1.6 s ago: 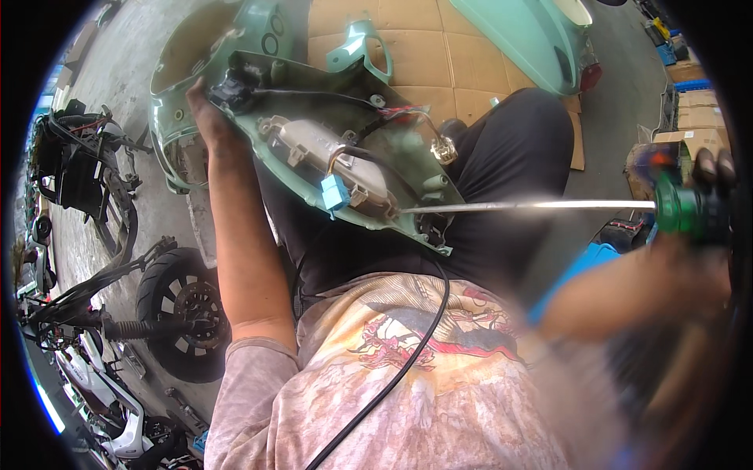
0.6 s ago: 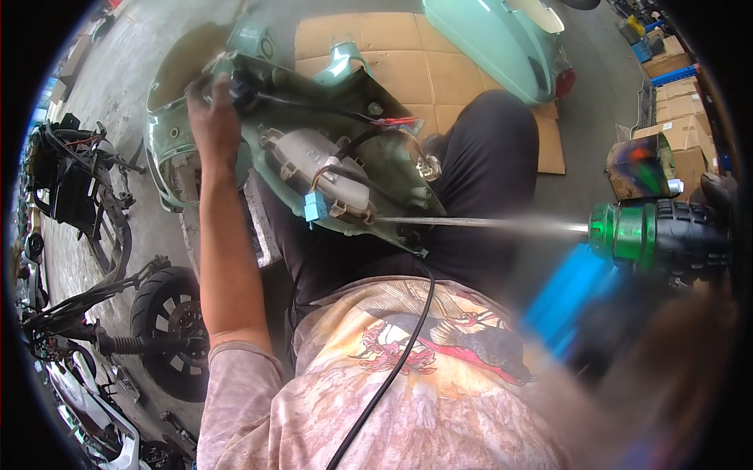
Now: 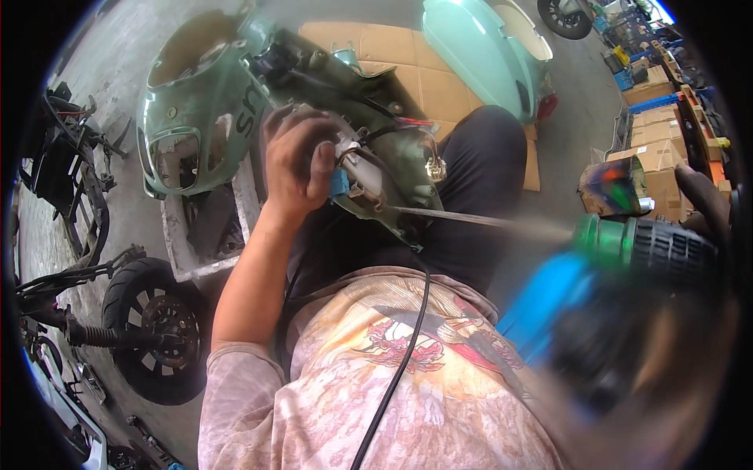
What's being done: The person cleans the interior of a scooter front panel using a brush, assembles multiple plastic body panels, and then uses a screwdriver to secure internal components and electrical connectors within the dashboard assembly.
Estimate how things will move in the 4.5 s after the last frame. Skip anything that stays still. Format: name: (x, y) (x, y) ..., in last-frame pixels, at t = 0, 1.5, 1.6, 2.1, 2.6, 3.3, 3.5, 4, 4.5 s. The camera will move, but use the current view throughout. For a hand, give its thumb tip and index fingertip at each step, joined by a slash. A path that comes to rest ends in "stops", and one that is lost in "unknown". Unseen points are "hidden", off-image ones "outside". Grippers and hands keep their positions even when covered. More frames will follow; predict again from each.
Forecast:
long screwdriver with green and black handle: (571, 236) (590, 196) (531, 201) (607, 166) (614, 134) (607, 139) (603, 122) (592, 151) (580, 127)
dirty green dashboard cover with switches and wires: (359, 129) (385, 121) (393, 125) (380, 44) (380, 44) (380, 44) (380, 44) (429, 118) (401, 125)
gray instrument cluster with wire harness: (353, 167) (377, 148) (374, 137) (393, 105) hidden hidden hidden (395, 129) (357, 127)
left hand: (332, 147)/(330, 130) (353, 85)/(357, 92) (352, 77)/(359, 88) (561, 226)/(572, 107) (572, 181)/(588, 52) (515, 228)/(583, 64) (540, 205)/(600, 56) (414, 159)/(436, 70) (354, 160)/(382, 75)

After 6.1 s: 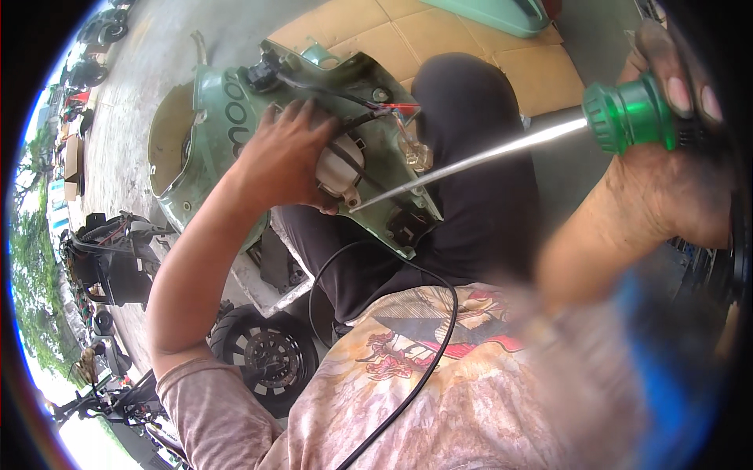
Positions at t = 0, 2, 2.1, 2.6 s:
long screwdriver with green and black handle: hidden (338, 323) (324, 315) (382, 284)
dirty green dashboard cover with switches and wires: (359, 141) (337, 136) (333, 138) (332, 139)
gray instrument cluster with wire harness: (333, 164) (333, 144) (331, 145) (325, 145)
left hand: (324, 196)/(336, 113) (289, 155)/(268, 112) (290, 157)/(268, 114) (337, 185)/(257, 120)

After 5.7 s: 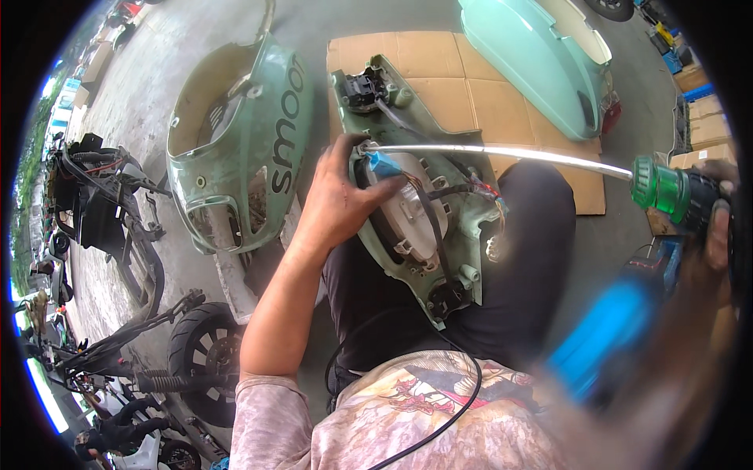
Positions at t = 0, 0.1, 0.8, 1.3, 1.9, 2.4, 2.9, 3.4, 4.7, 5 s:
long screwdriver with green and black handle: (576, 161) (564, 188) (561, 214) (587, 211) (645, 197) (626, 182) (572, 258) stops
gray instrument cluster with wire harness: (409, 206) (407, 207) (403, 213) (405, 207) (410, 201) (362, 180) (280, 217) (340, 264) (388, 355) (337, 336)
left hand: (397, 184)/(365, 144) (397, 185)/(365, 144) (392, 185)/(360, 143) (383, 220)/(360, 135) (385, 212)/(377, 134) (329, 212)/(295, 119) (214, 259)/(188, 172) (288, 296)/(263, 181) (436, 311)/(417, 253) (330, 313)/(364, 247)

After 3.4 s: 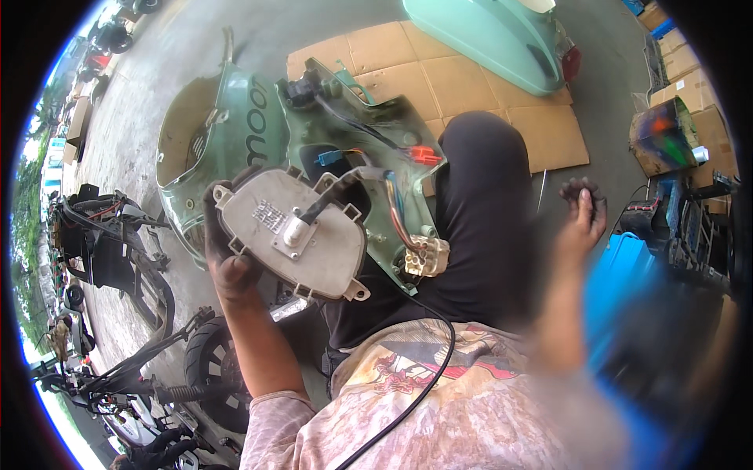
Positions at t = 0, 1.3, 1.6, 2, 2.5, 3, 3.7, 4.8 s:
gray instrument cluster with wire harness: (292, 235) (356, 319) (295, 298) (279, 317) (285, 320) (279, 278) (295, 259) (246, 217)
left hand: (243, 261)/(225, 181) (384, 265)/(360, 216) (264, 261)/(295, 210) (207, 291)/(256, 238) (224, 303)/(262, 246) (209, 303)/(235, 254) (222, 267)/(244, 230) (179, 224)/(206, 193)
right hand: (585, 193)/(579, 181) (359, 313)/(334, 304) (343, 280)/(324, 276) (335, 298)/(319, 297) (335, 301)/(326, 294) (356, 282)/(345, 269) (354, 281)/(354, 276) (390, 278)/(384, 264)

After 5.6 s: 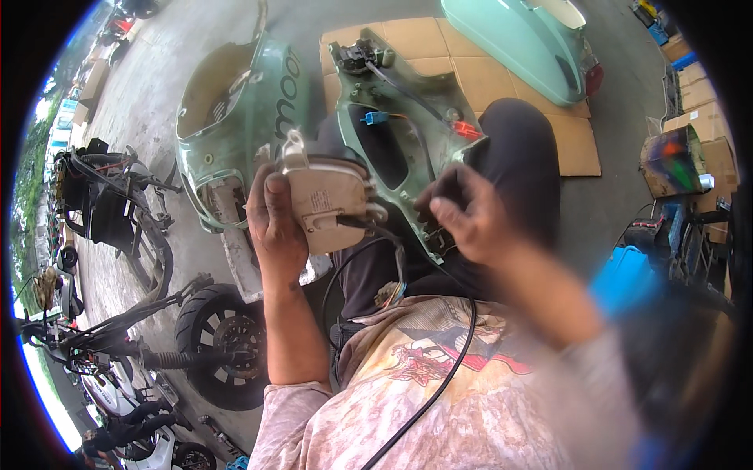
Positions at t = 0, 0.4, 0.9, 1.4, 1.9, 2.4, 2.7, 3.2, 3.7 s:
gray instrument cluster with wire harness: (324, 202) (387, 228) (422, 254) (421, 251) (413, 253) (385, 248) (378, 217) (436, 188) (603, 126)
left hand: (270, 175)/(293, 157) (345, 182)/(369, 182) (411, 226)/(403, 202) (407, 219)/(407, 204) (400, 211)/(397, 202) (334, 190)/(336, 188) (291, 163)/(299, 159) (327, 106)/(336, 108) (342, 139)/(313, 137)
right hand: (431, 207)/(429, 199) (419, 167)/(408, 162) (432, 211)/(433, 207) (434, 210)/(426, 214) (426, 217)/(417, 211) (444, 249)/(426, 231) (417, 324)/(423, 211) (456, 233)/(469, 178) (604, 208)/(583, 184)

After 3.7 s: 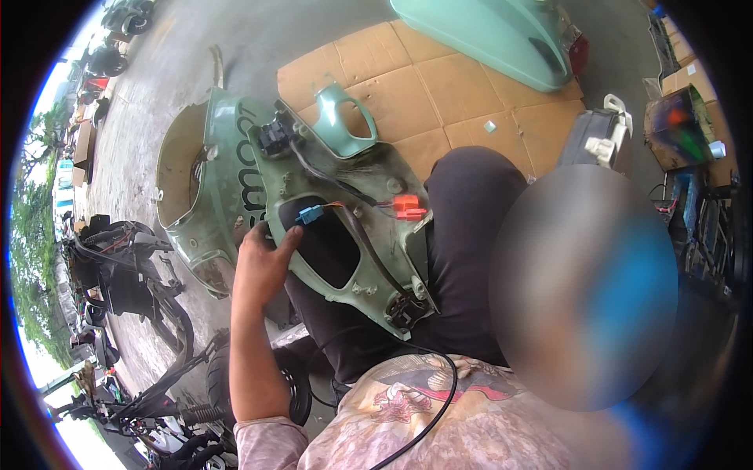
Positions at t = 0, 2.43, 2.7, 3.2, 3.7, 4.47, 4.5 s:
dirty green dashboard cover with switches and wires: (353, 223) (419, 102) stops
gray instrument cluster with wire harness: (594, 143) (583, 182) (515, 214) (305, 304) (314, 325) (333, 290) (335, 289)
clean mint green dashboard cover: (342, 121) (297, 105) (287, 145) (303, 202) (315, 205) (322, 215) (322, 214)
left hand: (291, 229)/(267, 226) (255, 99)/(261, 97) (214, 184)/(236, 181) (308, 303)/(308, 293) (362, 338)/(362, 323) (346, 334)/(348, 314) (344, 335)/(348, 315)
right hand: (595, 256)/(572, 222) (590, 231)/(567, 215) (556, 268)/(535, 244) (308, 307)/(352, 266) (315, 322)/(348, 282) (359, 277)/(373, 264) (360, 275)/(374, 263)

